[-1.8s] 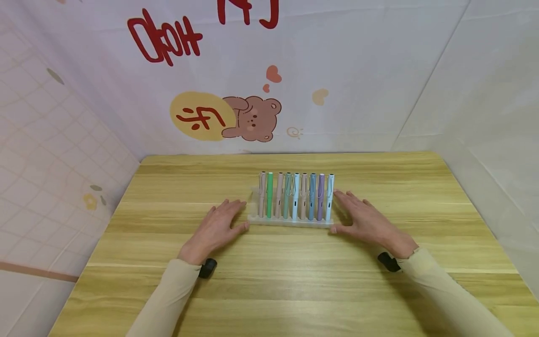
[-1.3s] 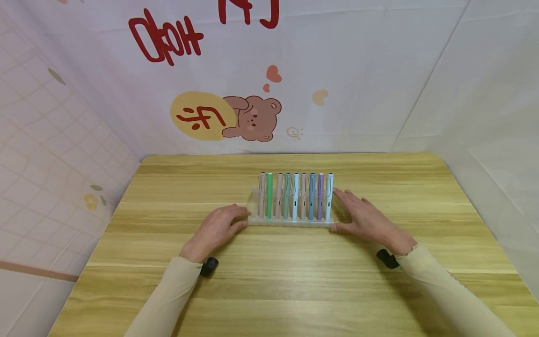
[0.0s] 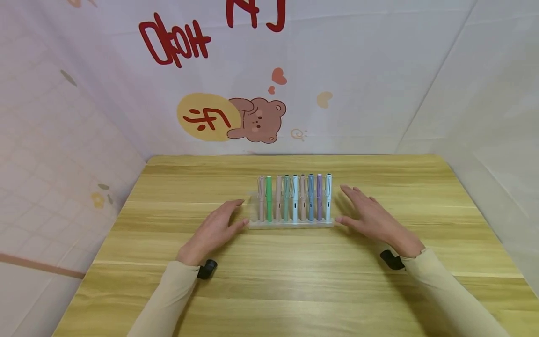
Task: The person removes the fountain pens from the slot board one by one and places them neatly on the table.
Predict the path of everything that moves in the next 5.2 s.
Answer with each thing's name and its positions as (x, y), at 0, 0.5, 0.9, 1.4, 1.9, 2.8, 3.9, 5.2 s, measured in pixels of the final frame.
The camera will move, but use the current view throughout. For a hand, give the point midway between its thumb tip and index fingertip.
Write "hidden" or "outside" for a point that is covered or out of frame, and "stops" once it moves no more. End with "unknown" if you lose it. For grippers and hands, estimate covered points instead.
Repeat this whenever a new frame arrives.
light blue fountain pen: (328, 198) (328, 198) (328, 198) (328, 198) (329, 198) (329, 197) (337, 191) (354, 199)
left hand: (245, 212) (248, 193) stops
right hand: (340, 203) (346, 200) (344, 195) (333, 200) (329, 204) (329, 203) (336, 197) (354, 204)

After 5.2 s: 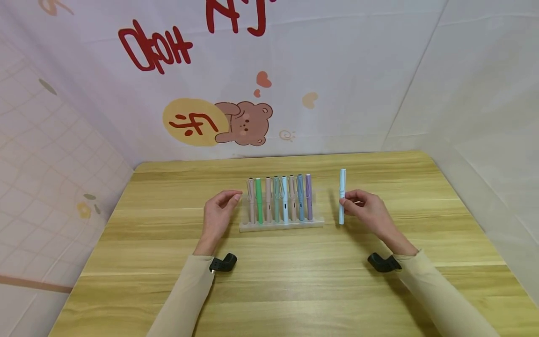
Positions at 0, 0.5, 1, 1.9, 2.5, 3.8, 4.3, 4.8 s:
light blue fountain pen: (342, 197) (344, 201) (339, 204) (335, 206) stops
right hand: (343, 202) (345, 206) (342, 209) (336, 211) (336, 210) (314, 204) stops

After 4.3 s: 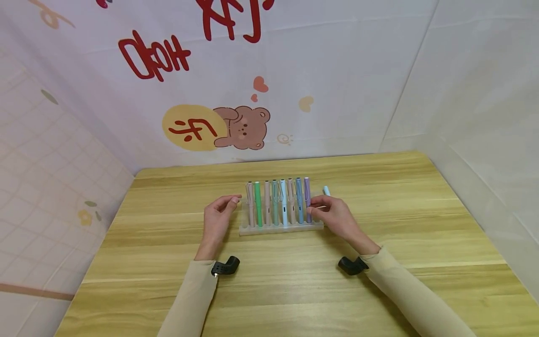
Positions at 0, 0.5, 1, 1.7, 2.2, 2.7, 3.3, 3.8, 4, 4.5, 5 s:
purple fountain pen: (308, 200) (308, 199) (312, 193) (324, 189) (332, 188) (339, 190) (345, 194) (343, 198) (342, 199) (341, 204) (340, 206)
right hand: (309, 208) (309, 207) (312, 200) (323, 196) (332, 194) (339, 196) (345, 199) (343, 202) (343, 203) (342, 206) (340, 209)

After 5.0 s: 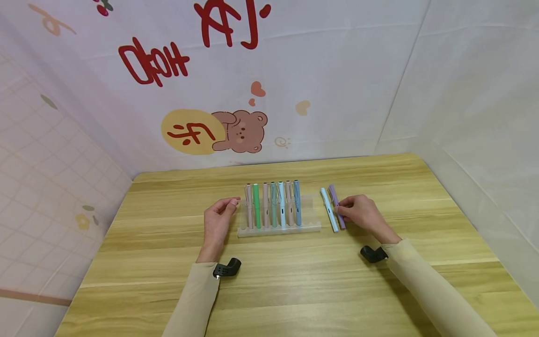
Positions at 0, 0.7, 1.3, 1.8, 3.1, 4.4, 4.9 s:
right hand: (337, 210) (338, 212) (338, 211) (338, 196) (301, 210) (299, 210) (302, 205)

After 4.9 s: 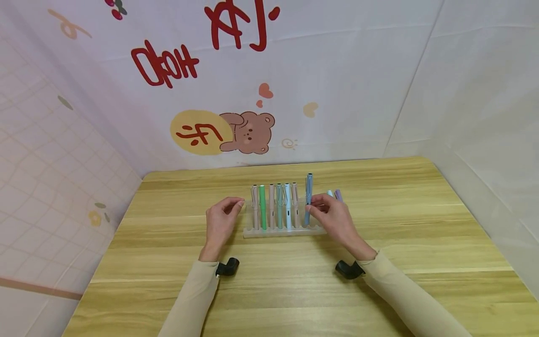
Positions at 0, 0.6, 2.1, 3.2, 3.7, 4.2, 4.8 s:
steel blue fountain pen: (308, 198) (315, 196) (349, 190) (355, 203) (352, 206) (352, 209) (351, 210)
right hand: (308, 207) (315, 202) (350, 196) (356, 207) (355, 211) (352, 214) (352, 215)

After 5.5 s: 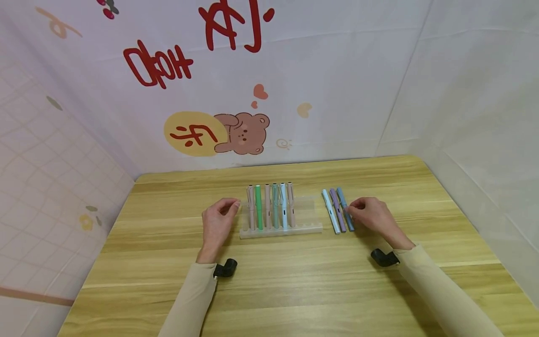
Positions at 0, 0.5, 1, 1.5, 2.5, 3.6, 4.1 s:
right hand: (350, 210) (347, 200) (332, 202) (315, 209) (294, 212) (293, 210) (296, 208)

